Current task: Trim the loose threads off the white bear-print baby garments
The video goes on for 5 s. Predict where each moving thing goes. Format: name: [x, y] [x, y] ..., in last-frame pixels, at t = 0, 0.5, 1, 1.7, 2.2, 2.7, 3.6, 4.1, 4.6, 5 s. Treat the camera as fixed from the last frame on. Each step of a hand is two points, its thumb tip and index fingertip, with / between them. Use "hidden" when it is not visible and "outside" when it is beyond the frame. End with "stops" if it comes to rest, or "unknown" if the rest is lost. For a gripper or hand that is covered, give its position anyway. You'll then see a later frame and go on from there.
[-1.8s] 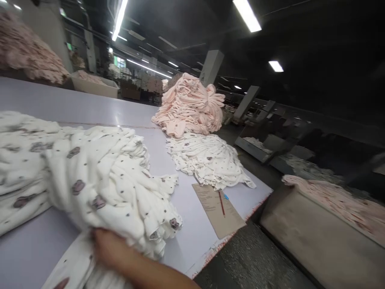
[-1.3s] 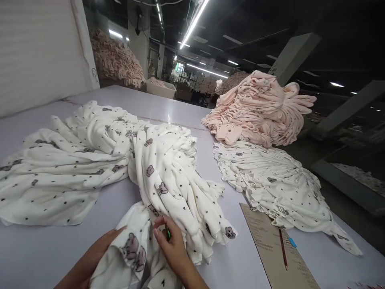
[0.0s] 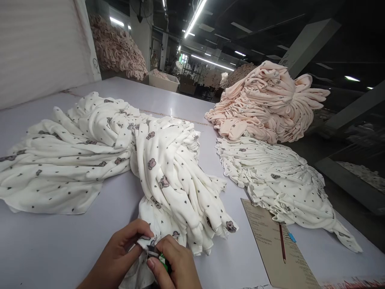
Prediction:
green thread snips: [159, 258] [162, 255] [177, 235] [177, 243] [170, 245] [166, 242] [179, 235] [174, 238] [168, 242] [177, 231]
white bear-print baby garment: [147, 241] [146, 240] [149, 244] [153, 243] [149, 251] [147, 250] [114, 191] stops
white bear-print baby garment: hidden hidden hidden hidden hidden hidden [160, 233] [152, 221] [144, 210] [147, 212]
left hand: [147, 241]/[150, 242] [148, 245]/[151, 243] [153, 225]/[152, 240] [157, 230]/[156, 235] [157, 233]/[158, 235] [156, 230]/[162, 232] [130, 233]/[132, 219] unknown
right hand: [149, 261]/[150, 260] [148, 258]/[152, 258] [167, 231]/[168, 228] [166, 240]/[166, 243] [162, 241]/[162, 255] [158, 242]/[161, 251] [180, 228]/[179, 239] [179, 225]/[175, 228] [148, 245]/[153, 236] [166, 225]/[166, 227]

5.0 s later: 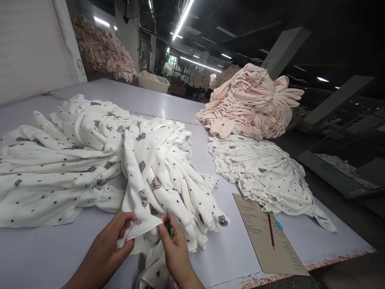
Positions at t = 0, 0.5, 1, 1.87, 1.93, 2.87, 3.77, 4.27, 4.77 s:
green thread snips: [170, 229] [175, 225] [150, 235] [156, 236] [157, 236] hidden [171, 246] [179, 244] [168, 248]
white bear-print baby garment: [140, 213] [137, 220] [135, 216] [135, 219] [135, 219] [96, 214] [106, 202] stops
white bear-print baby garment: hidden hidden hidden hidden hidden [157, 252] [138, 243] [139, 250] [139, 252]
left hand: [131, 237]/[136, 224] [133, 218]/[132, 224] [139, 219]/[142, 227] [144, 230]/[145, 233] [142, 233]/[145, 234] [81, 224]/[85, 216] [131, 235]/[137, 220] [148, 227]/[150, 230] [149, 230]/[151, 229]
right hand: [158, 223]/[159, 226] [166, 224]/[167, 222] [147, 234]/[142, 228] [149, 237]/[147, 239] [150, 236]/[147, 243] [180, 229]/[181, 244] [160, 240]/[158, 244] [162, 242]/[160, 241] [154, 247]/[155, 248]

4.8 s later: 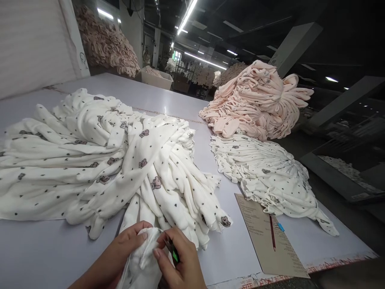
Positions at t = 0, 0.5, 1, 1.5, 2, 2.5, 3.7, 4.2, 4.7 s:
green thread snips: [172, 249] [176, 237] [172, 243] [166, 246] [173, 256] [171, 259] [171, 263] [206, 239] [183, 232]
white bear-print baby garment: [143, 253] [146, 254] [145, 252] [144, 256] [148, 251] [149, 253] [149, 255] [109, 244] [79, 235]
left hand: [154, 230]/[155, 229] [155, 232]/[154, 237] [156, 229]/[159, 231] [156, 243]/[155, 244] [138, 245]/[147, 254] [138, 250]/[145, 262] [144, 248]/[150, 261] unknown
right hand: [158, 248]/[159, 249] [160, 237]/[163, 242] [165, 240]/[163, 249] [157, 247]/[160, 261] [164, 257]/[171, 275] [161, 257]/[165, 275] [158, 266]/[164, 279] [201, 240]/[206, 260] [181, 234]/[175, 242]

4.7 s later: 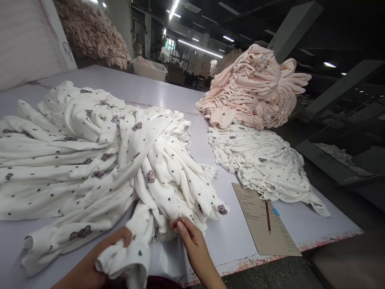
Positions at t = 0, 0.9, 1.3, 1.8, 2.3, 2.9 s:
green thread snips: [180, 222] [179, 218] [164, 238] [164, 239] [160, 239] [166, 246]
white bear-print baby garment: [156, 242] [145, 246] [137, 246] [135, 243] [135, 242] [137, 240]
right hand: [177, 224]/[172, 232] [171, 214]/[165, 224] [150, 233]/[155, 241] [154, 239]/[153, 242] [151, 237]/[154, 251] [154, 244]/[159, 257]

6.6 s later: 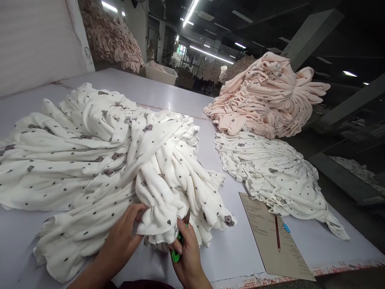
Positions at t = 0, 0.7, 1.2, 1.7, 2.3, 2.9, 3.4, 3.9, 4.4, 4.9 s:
green thread snips: [179, 241] [176, 224] [169, 250] [157, 251] [157, 249] [172, 234] [170, 226] [161, 236] [165, 237] [181, 235]
white bear-print baby garment: [158, 213] [152, 215] [146, 217] [145, 218] [145, 219] [145, 217] [144, 218] [144, 215] [144, 216] [130, 213]
left hand: [141, 229]/[145, 212] [142, 230]/[152, 217] [140, 234]/[140, 220] [139, 238]/[140, 222] [140, 241]/[140, 222] [146, 210]/[143, 230] [152, 226]/[153, 233] [149, 233]/[150, 232] [148, 235]/[151, 232] [124, 223]/[130, 222]
right hand: [178, 217]/[174, 219] [166, 218]/[165, 213] [158, 250]/[157, 246] [145, 256]/[145, 255] [146, 250]/[147, 256] [160, 226]/[159, 219] [161, 222]/[162, 234] [155, 238]/[154, 245] [157, 238]/[161, 251] [172, 233]/[174, 245]

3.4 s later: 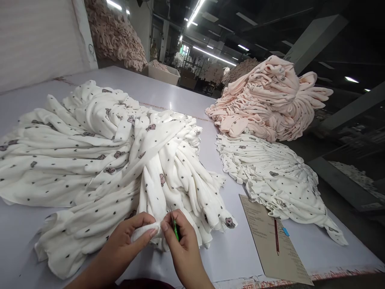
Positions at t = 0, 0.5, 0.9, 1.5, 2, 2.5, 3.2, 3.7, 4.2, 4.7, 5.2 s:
green thread snips: [174, 227] [165, 237] [169, 237] [185, 237] hidden hidden [172, 239] [169, 259] [158, 252] stops
white bear-print baby garment: [152, 218] [150, 215] [151, 216] [135, 212] [101, 212] stops
white bear-print baby garment: hidden hidden hidden [162, 228] [159, 227] [155, 230] [149, 235] [150, 231] stops
left hand: [157, 226]/[158, 233] [153, 233]/[154, 231] [152, 235]/[155, 232] [128, 222]/[133, 221] [151, 244]/[159, 229] unknown
right hand: [165, 223]/[167, 234] [160, 238]/[158, 245] [161, 238]/[165, 251] [176, 234]/[177, 245] [165, 221]/[161, 231] [169, 219]/[165, 221] [162, 232]/[165, 245] [152, 266]/[154, 259] [148, 254]/[147, 256] [149, 256]/[145, 259] [151, 254]/[145, 255]

